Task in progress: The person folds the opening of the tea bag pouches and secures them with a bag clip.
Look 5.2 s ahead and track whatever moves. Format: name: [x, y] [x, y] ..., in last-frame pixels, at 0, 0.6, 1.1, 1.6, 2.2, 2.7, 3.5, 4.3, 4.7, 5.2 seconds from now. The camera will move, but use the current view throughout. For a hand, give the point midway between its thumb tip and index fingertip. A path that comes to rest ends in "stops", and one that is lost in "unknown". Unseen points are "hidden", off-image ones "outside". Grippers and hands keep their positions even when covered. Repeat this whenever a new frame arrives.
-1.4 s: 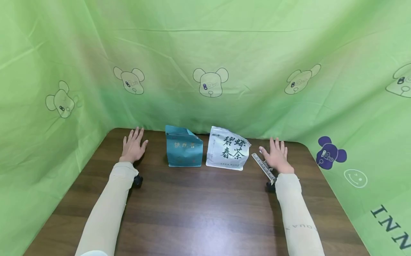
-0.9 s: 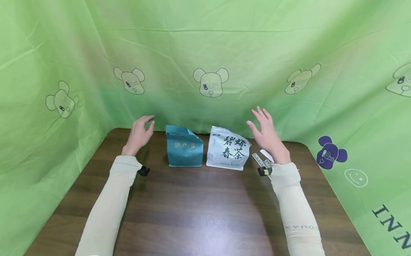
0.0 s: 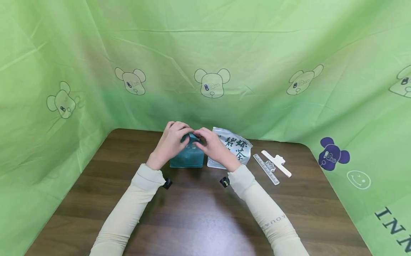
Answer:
teal tea pouch: [187, 150] [187, 150] [187, 152] [189, 159] [189, 163] stops
left hand: [203, 134] [203, 135] [203, 134] [205, 139] [206, 145] [207, 146] [211, 148] [211, 147] [210, 147] [207, 147]
right hand: [204, 138] [206, 138] [205, 138] [208, 142] [208, 148] [209, 150] stops

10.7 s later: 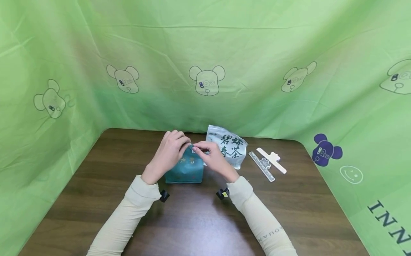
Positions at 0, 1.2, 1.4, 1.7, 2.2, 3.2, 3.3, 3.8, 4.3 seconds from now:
right hand: [203, 147] [203, 149] [203, 149] [203, 149] [204, 149] [208, 154] [209, 154] [208, 153] [201, 147]

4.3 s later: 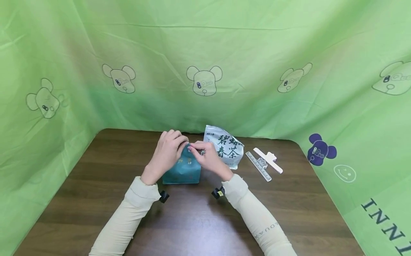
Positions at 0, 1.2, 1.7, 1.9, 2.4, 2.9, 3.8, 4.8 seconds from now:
right hand: [199, 147] [200, 149] [202, 151] [202, 150] [203, 150] [204, 151] [206, 153] [200, 148]

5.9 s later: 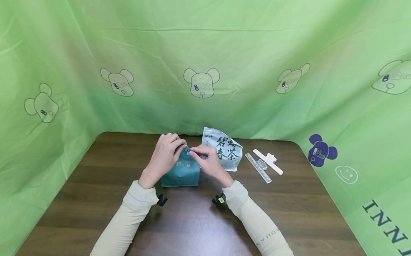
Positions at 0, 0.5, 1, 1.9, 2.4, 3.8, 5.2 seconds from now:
right hand: [200, 152] [201, 153] [204, 155] [205, 156] [207, 157] [270, 156] [269, 170]

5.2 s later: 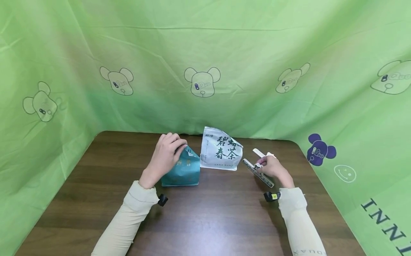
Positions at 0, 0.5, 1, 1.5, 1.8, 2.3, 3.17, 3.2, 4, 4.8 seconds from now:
clear plastic bag clip: [258, 173] [250, 177] [225, 166] [212, 157] [207, 156] [205, 157] [198, 156] [196, 154] [195, 151] hidden
left hand: [198, 146] [199, 146] [198, 146] [198, 145] [198, 145] [199, 145] [198, 145] [198, 145] [195, 139] [189, 141]
right hand: [269, 170] [259, 175] [237, 167] [224, 154] [221, 154] [219, 155] [211, 152] [211, 152] [209, 149] [207, 147]

